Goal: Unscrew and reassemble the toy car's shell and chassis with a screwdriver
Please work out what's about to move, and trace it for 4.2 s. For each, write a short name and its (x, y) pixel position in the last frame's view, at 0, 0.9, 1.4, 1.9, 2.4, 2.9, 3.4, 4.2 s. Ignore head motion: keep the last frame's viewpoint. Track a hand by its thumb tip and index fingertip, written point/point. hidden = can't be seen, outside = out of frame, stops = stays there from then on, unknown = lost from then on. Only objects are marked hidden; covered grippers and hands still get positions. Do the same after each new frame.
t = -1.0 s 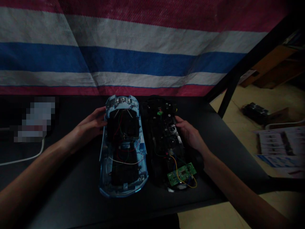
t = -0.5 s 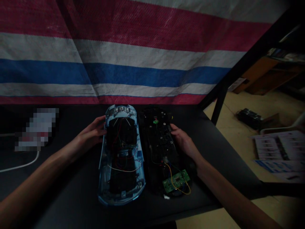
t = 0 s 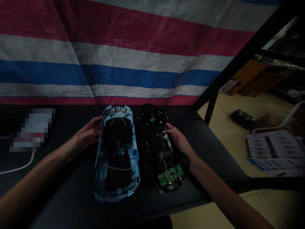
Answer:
black toy car chassis: (160, 148) (160, 148) (162, 149) (168, 150) (174, 146) (159, 128) (115, 161) (113, 161)
right hand: (166, 131)/(161, 126) (165, 132)/(160, 126) (166, 131)/(160, 127) (177, 138)/(168, 137) (192, 134)/(170, 132) (170, 112)/(166, 99) (92, 138)/(116, 120) (120, 124)/(122, 113)

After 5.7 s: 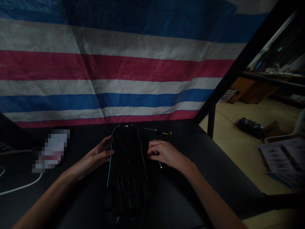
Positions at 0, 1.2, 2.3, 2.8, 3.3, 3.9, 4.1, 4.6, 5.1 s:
black-handled screwdriver: (158, 156) (158, 156) (158, 156) (158, 152) (154, 144) (154, 144) (154, 144) (153, 146) (146, 145)
right hand: (149, 158)/(147, 159) (141, 158)/(141, 157) (154, 137)/(150, 139) (151, 144)/(149, 138) (155, 142)/(157, 132) (153, 147)/(154, 136) (153, 147)/(154, 136) (151, 150)/(151, 140) (142, 143)/(141, 144)

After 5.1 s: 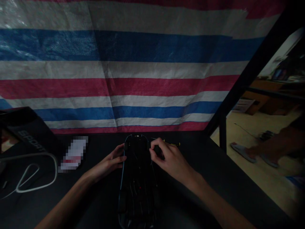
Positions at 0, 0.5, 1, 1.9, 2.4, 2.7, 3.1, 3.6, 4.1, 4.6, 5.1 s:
black-handled screwdriver: (155, 151) (150, 149) (154, 154) (152, 154) (152, 156) (153, 154) (153, 154) (153, 154) (154, 157) (156, 155) (182, 158)
right hand: (152, 151)/(151, 151) (147, 148)/(144, 150) (153, 144)/(155, 146) (150, 153)/(147, 150) (152, 155)/(146, 152) (155, 152)/(154, 152) (154, 151)/(155, 152) (152, 155)/(149, 153) (152, 156)/(148, 153) (161, 138)/(155, 148) (180, 160)/(180, 159)

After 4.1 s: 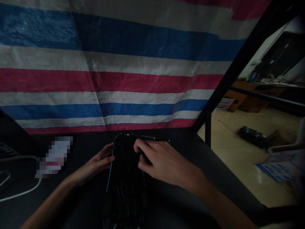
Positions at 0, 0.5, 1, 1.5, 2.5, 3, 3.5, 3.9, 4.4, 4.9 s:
black-handled screwdriver: (142, 156) (145, 153) (172, 155) (171, 159) (118, 165) (115, 140) (113, 150) (110, 157) (111, 160) (110, 161)
left hand: (114, 155)/(117, 143) (112, 156)/(115, 143) (113, 157)/(117, 144) (113, 157)/(117, 145) (113, 159)/(117, 144) (114, 158)/(118, 144) (113, 158)/(117, 144) (111, 160)/(117, 147) (112, 160)/(116, 153) (113, 162)/(117, 146)
right hand: (141, 156)/(137, 153) (150, 136)/(144, 146) (169, 157)/(169, 156) (168, 159)/(166, 159) (116, 169)/(111, 167) (108, 139)/(109, 144) (105, 153)/(106, 152) (101, 160)/(102, 154) (106, 161)/(101, 155) (99, 166)/(104, 162)

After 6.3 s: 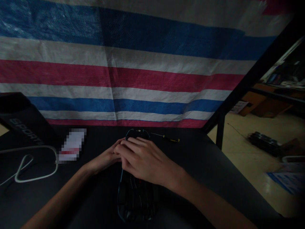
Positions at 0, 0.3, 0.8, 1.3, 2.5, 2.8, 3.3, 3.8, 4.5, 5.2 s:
black-handled screwdriver: (124, 153) (126, 153) (124, 154) (123, 161) (130, 148) (126, 151) (130, 137) (158, 163) stops
left hand: (126, 155)/(129, 142) (125, 153)/(128, 140) (125, 154)/(129, 142) (124, 156)/(129, 141) (127, 153)/(130, 140) (127, 154)/(130, 142) (126, 150)/(129, 139) (126, 153)/(129, 140) (126, 145)/(126, 136) (121, 147)/(125, 145)
right hand: (122, 157)/(120, 154) (120, 151)/(124, 151) (117, 155)/(117, 153) (114, 163)/(114, 159) (122, 148)/(126, 147) (121, 152)/(114, 145) (118, 131)/(127, 138) (149, 140)/(155, 154) (155, 143)/(154, 143) (157, 143)/(153, 141)

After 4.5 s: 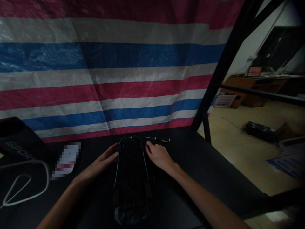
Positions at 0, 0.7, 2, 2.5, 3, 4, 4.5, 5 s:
left hand: (118, 152)/(119, 144) (115, 155)/(119, 152) (114, 191)/(119, 175) unknown
right hand: (147, 147)/(147, 147) (149, 146)/(145, 145) outside unknown

